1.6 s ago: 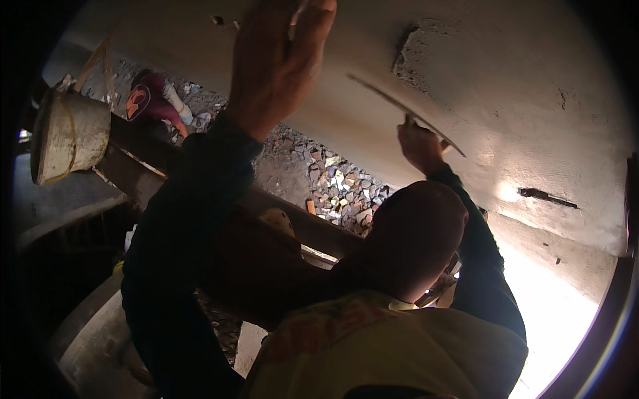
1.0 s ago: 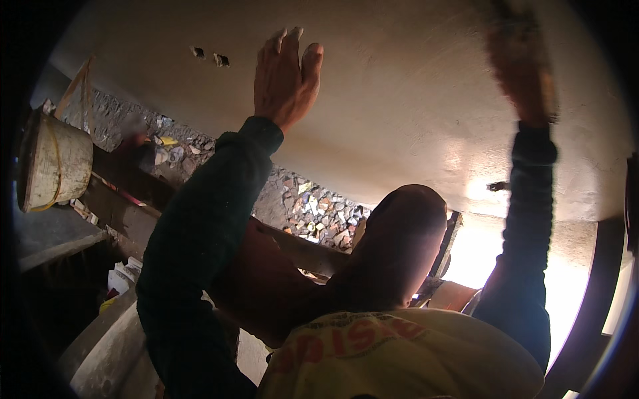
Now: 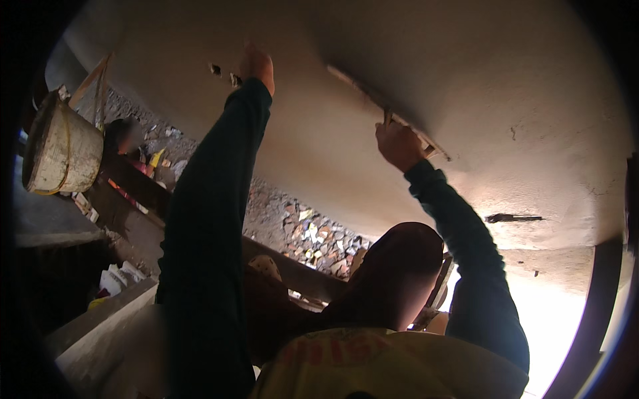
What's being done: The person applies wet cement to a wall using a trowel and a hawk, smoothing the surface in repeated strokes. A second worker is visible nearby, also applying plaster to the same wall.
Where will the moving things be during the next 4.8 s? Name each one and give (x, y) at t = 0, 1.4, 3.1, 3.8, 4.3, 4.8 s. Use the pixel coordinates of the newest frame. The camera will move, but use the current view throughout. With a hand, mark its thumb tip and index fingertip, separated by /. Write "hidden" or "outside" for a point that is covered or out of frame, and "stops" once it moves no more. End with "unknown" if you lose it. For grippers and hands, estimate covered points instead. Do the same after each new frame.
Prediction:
rectangular steel plastering trowel: (390, 110) (429, 79) hidden (430, 27) hidden outside
left hand: (275, 53)/(260, 50) (247, 71)/(237, 55) (234, 68)/(231, 72) (237, 68)/(233, 69) (236, 72)/(233, 75) (244, 68)/(236, 70)
right hand: (380, 131)/(387, 128) (395, 121)/(409, 123) unknown

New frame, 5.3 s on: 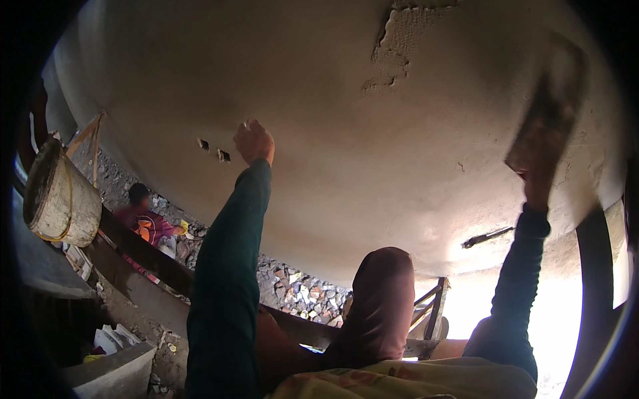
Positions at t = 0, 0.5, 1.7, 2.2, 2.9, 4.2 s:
rectangular steel plastering trowel: (547, 108) (409, 59) (487, 24) (376, 129) outside (400, 224)
left hand: (255, 123)/(250, 127) (276, 117)/(267, 120) (272, 104)/(258, 105) (262, 102)/(248, 99) (256, 109)/(246, 102) (322, 141)/(317, 145)
right hand: (527, 132)/(514, 117) (411, 94)/(411, 86) (462, 71)/(460, 47) (375, 150)/(381, 150) outside (396, 238)/(399, 230)

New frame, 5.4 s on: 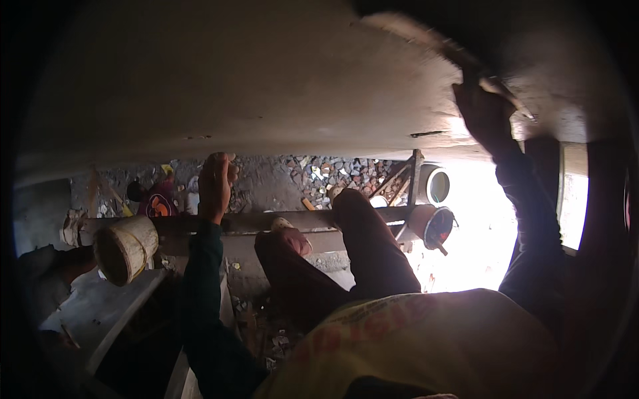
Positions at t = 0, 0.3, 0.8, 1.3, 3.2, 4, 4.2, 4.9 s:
rectangular steel plastering trowel: (454, 55) hidden (430, 149) (411, 131) (543, 131) (398, 126) (394, 136) (423, 114)
left hand: (224, 154)/(235, 159) (220, 153)/(233, 156) (272, 213)/(282, 216) (263, 240)/(272, 241) (321, 159)/(315, 151) (360, 37)/(362, 51) (383, 33)/(381, 44) (349, 37)/(367, 48)
right hand: (449, 96)/(456, 80) (556, 105)/(559, 90) (432, 161)/(433, 151) (409, 140)/(410, 133) (487, 133)/(487, 138) (396, 134)/(397, 129) (393, 142)/(394, 136) (421, 127)/(424, 122)

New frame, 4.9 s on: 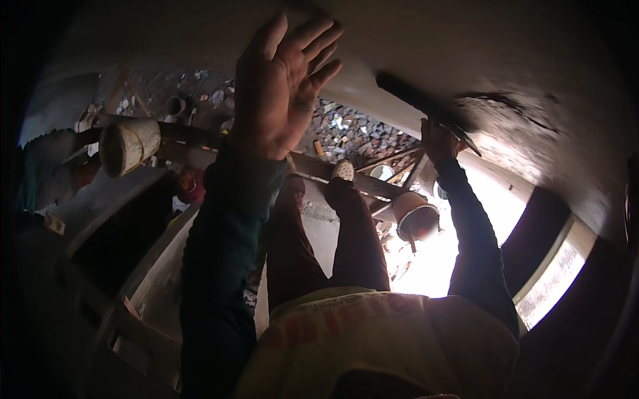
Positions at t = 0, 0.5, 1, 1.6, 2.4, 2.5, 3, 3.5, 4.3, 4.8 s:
rectangular steel plastering trowel: (431, 109) hidden (543, 130) (461, 147) (434, 110) (429, 104) (396, 68) (237, 65) (225, 16) hidden
left hand: (274, 17)/(328, 23) outside/(334, 1) outside/(358, 2) (300, 10)/(320, 33) outside/(324, 2) outside/(308, 0) (209, 87)/(229, 81) (237, 76)/(239, 66) (216, 27)/(225, 19) unknown
right hand: (423, 121)/(430, 117) (623, 185)/(624, 176) (586, 228)/(591, 222) (458, 152)/(459, 147) (578, 228)/(586, 213) (573, 212)/(580, 196) (376, 110)/(380, 96) (236, 89)/(234, 74) (230, 44)/(239, 34) unknown

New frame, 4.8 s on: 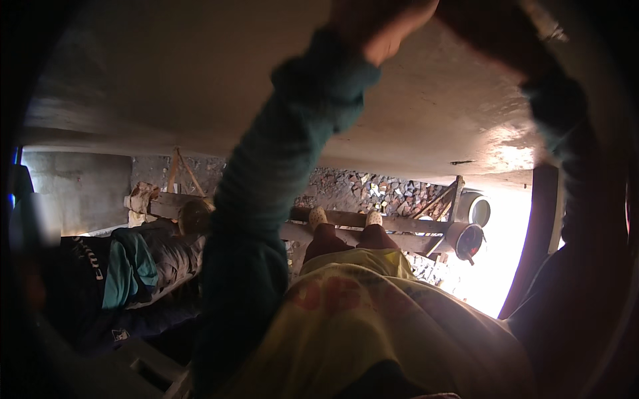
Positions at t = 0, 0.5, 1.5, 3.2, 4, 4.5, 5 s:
rectangular steel plastering trowel: (524, 10) (368, 88) (299, 141) hidden (285, 64) hidden outside
left hand: outside outside (299, 142)/(301, 139) outside (284, 68)/(289, 69) unknown
right hand: (411, 36)/(412, 17) (418, 71)/(416, 51) (300, 149)/(301, 141) (219, 3)/outside (292, 90)/(298, 83) unknown

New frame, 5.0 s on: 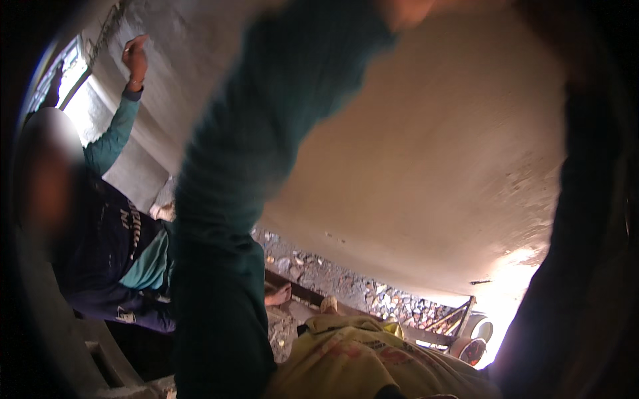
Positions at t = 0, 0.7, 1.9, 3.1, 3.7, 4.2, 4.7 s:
rectangular steel plastering trowel: (378, 97) (319, 173) outside (533, 76) (386, 138) (456, 47) hidden
right hand: (435, 55)/(430, 45) (317, 193)/(325, 190) outside (477, 92)/(477, 75) (383, 161)/(393, 161) (441, 75)/(444, 57) (510, 61)/(522, 36)

